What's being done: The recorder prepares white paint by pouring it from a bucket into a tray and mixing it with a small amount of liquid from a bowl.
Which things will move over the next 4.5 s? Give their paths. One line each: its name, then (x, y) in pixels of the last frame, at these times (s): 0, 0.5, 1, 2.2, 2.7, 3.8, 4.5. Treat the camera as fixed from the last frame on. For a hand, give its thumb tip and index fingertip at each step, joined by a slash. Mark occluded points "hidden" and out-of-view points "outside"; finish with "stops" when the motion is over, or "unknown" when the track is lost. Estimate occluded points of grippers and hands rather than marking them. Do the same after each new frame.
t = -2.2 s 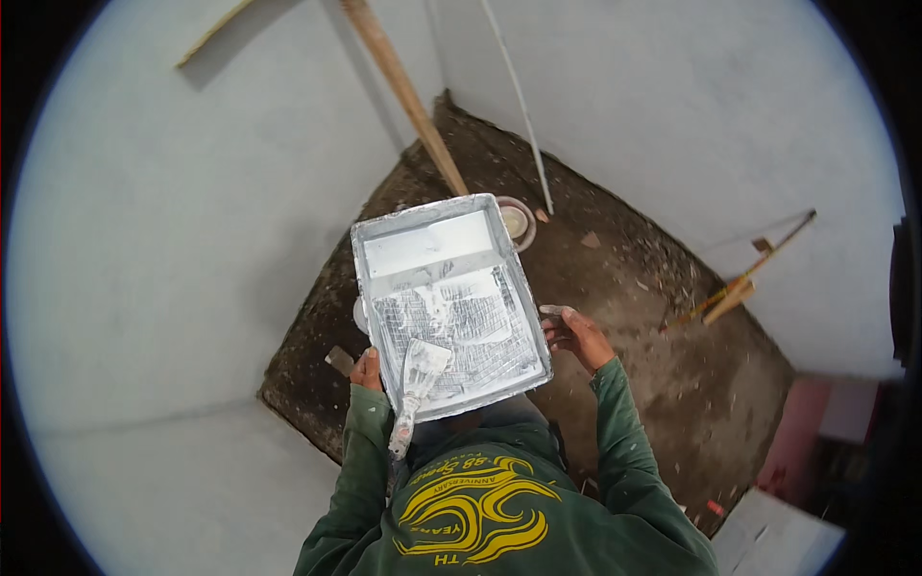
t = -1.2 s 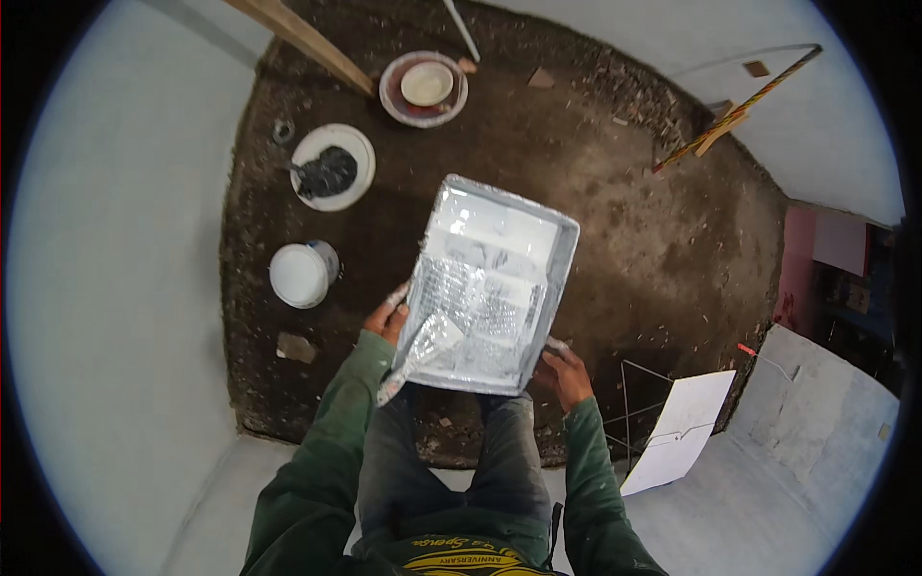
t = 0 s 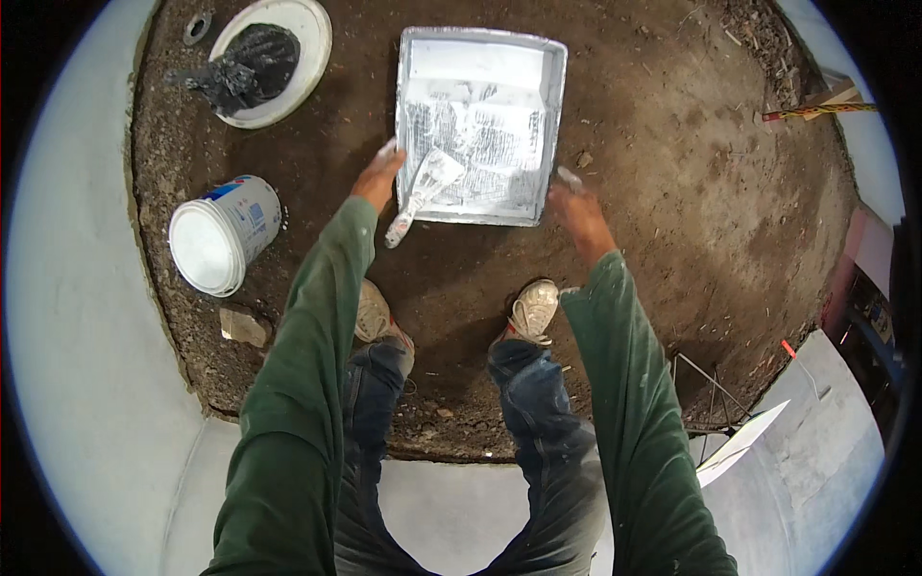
white paint bucket with blue label: (238, 228) (238, 228) (238, 228) (238, 228) (251, 211) (249, 226) (280, 224)
small round white bucket lid: (206, 248) (206, 248) (206, 248) (206, 248) (218, 232) (235, 238) (268, 230)
left hand: (403, 148)/(394, 140) (339, 503)/(329, 488) (332, 560)/(325, 550) (168, 323)/(171, 320) (203, 188)/(185, 188) (213, 222)/(185, 215) (246, 222)/(222, 207)
right hand: (560, 191)/(561, 176) (563, 486)/(581, 461) outside/(536, 568) (494, 392)/(488, 365) (503, 392)/(510, 369) (332, 278)/(339, 245) (301, 302)/(317, 265)

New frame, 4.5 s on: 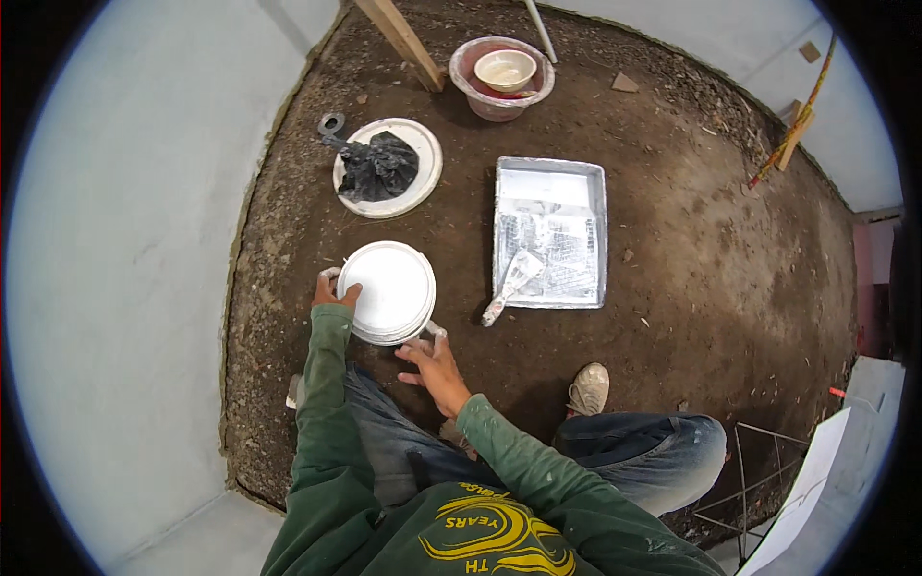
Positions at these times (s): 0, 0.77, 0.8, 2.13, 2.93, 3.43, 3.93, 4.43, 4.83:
white paint bucket with blue label: (388, 298) (400, 322) (404, 321) (416, 313) (416, 313) (416, 313) (421, 313) (409, 309) (425, 303)
small round white bucket lid: (386, 289) (391, 319) (395, 318) (398, 322) (323, 332) (303, 256) (334, 270) (338, 283) (337, 284)
left hand: (357, 288)/(337, 271) (405, 356)/(361, 317) (410, 362)/(367, 320) (392, 333)/(367, 315) (285, 364)/(302, 351) (297, 275)/(299, 275) (328, 293)/(326, 298) (338, 314)/(340, 315) (376, 308)/(386, 306)
right hand: (410, 348)/(424, 328) (398, 280)/(404, 260) (398, 281)/(404, 263) (426, 285)/(434, 271) (348, 396)/(337, 380) (467, 328)/(481, 324) (456, 339)/(463, 342) (446, 333)/(453, 334) (448, 320)/(459, 324)

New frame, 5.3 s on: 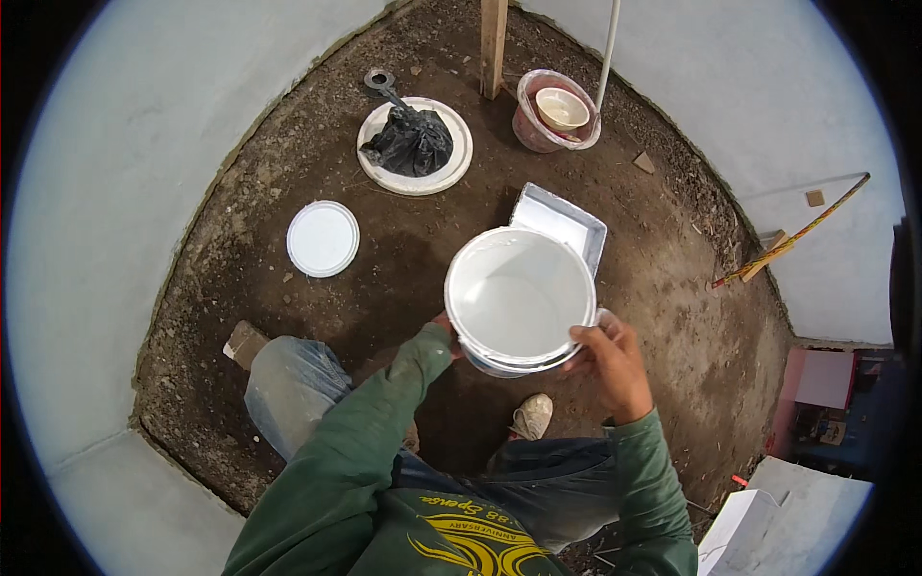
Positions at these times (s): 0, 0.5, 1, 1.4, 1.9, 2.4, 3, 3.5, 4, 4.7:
white paint bucket with blue label: (520, 300) (621, 298) (630, 281) (640, 268) (645, 264) (649, 257) (656, 255) (657, 252) stops
left hand: (457, 298)/(469, 299) (556, 307)/(570, 315) (572, 297)/(587, 308) (595, 291)/(615, 303) (614, 291)/(636, 311) (620, 288)/(634, 301) (630, 285)/(646, 299) (633, 283)/(647, 297) (638, 282)/(651, 297) (640, 280)/(656, 295)
right hand: (579, 330)/(575, 330) (683, 285)/(681, 285) (690, 250)/(679, 245) (688, 221)/(667, 223) (675, 202)/(668, 212) (671, 192)/(661, 208) (675, 186)/(666, 206) (676, 184)/(667, 192) (676, 184)/(667, 189) (677, 181)/(666, 178)

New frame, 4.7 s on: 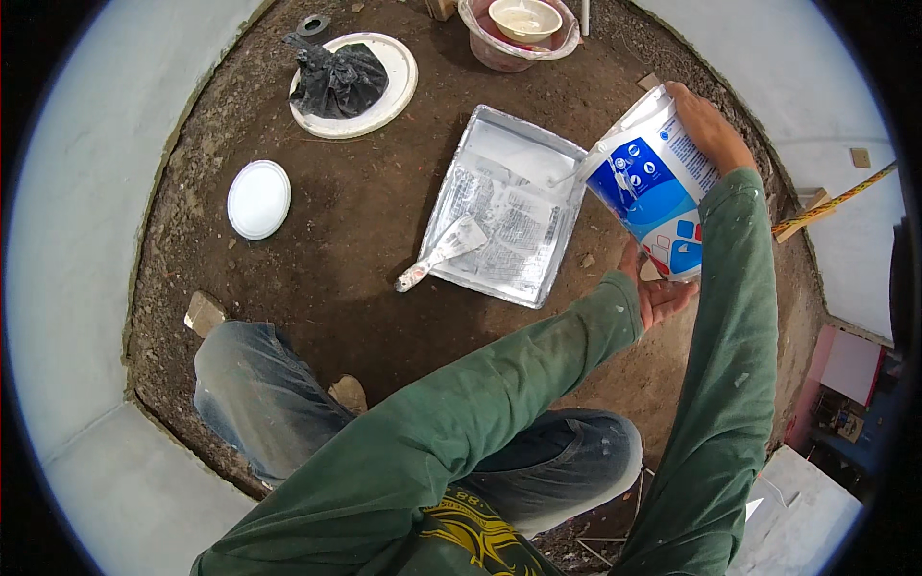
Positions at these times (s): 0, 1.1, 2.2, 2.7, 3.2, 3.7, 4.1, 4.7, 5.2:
white paint bucket with blue label: (653, 183) (657, 173) (665, 173) (642, 241) (624, 249) (628, 238) (636, 237) (645, 171) (650, 156)
left hand: (629, 229)/(657, 252) (637, 224)/(662, 245) (637, 222)/(663, 245) (588, 256)/(603, 283) (574, 269)/(583, 293) (579, 284)/(581, 284) (594, 282)/(609, 288) (632, 232)/(656, 242) (648, 221)/(671, 234)
right hand: (679, 91)/(665, 90) (677, 77)/(665, 73) (689, 77)/(682, 81) (706, 192)/(683, 188) (690, 208)/(666, 202) (706, 221)/(688, 205) (711, 208)/(694, 189) (648, 88)/(643, 85) (650, 72)/(645, 72)

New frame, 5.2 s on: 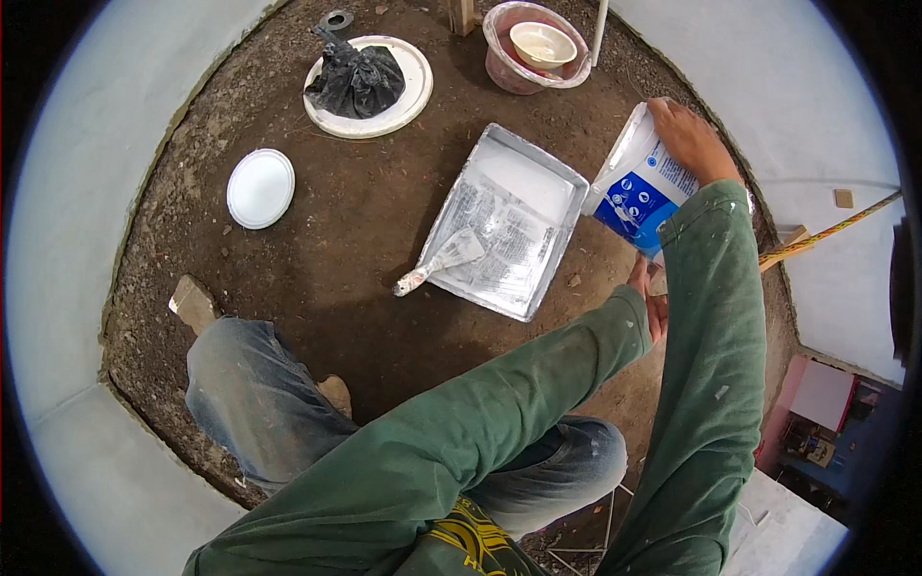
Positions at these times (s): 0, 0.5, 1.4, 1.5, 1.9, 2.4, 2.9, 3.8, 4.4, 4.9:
white paint bucket with blue label: (645, 189) (656, 182) (627, 257) (624, 260) (619, 264) (486, 195) (323, 206) (319, 218) stops
left hand: (639, 248)/(659, 260) (649, 248)/(674, 264) (572, 262)/(567, 278) (569, 264)/(562, 278) (565, 265)/(547, 269) (420, 219)/(432, 238) (292, 228)/(302, 234) (387, 300)/(390, 296) (409, 350)/(390, 311) (411, 363)/(389, 314)
right hand: (659, 115)/(653, 113) (674, 102)/(670, 107) (695, 246)/(675, 234) (692, 256)/(674, 244) (690, 281)/(677, 264) (576, 192)/(569, 168) (380, 202)/(388, 174) (583, 194)/(588, 180) (572, 75)/(583, 72) (568, 70)/(575, 62)

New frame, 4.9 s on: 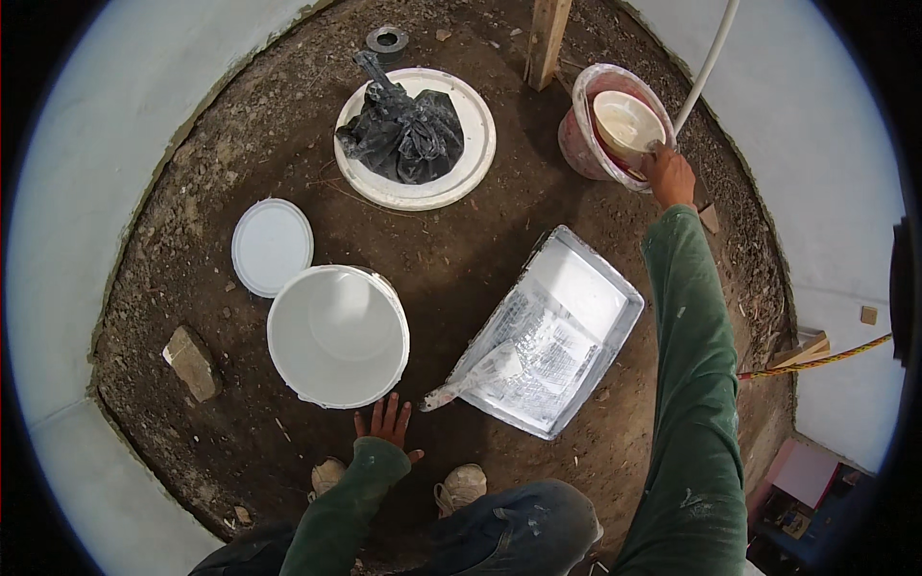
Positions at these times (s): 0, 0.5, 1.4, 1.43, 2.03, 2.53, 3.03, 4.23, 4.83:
cream plastic bowl: (628, 124) (617, 114) (613, 116) (615, 117) (676, 143) (658, 263) (657, 291) (687, 290) (691, 305)
right hand: (647, 159)/(656, 149) (623, 140)/(638, 120) (613, 142)/(616, 126) (616, 145)/(622, 131) (669, 185)/(678, 183) (650, 304)/(662, 292) (647, 328)/(661, 315) (670, 336)/(683, 325) (672, 345)/(685, 334)

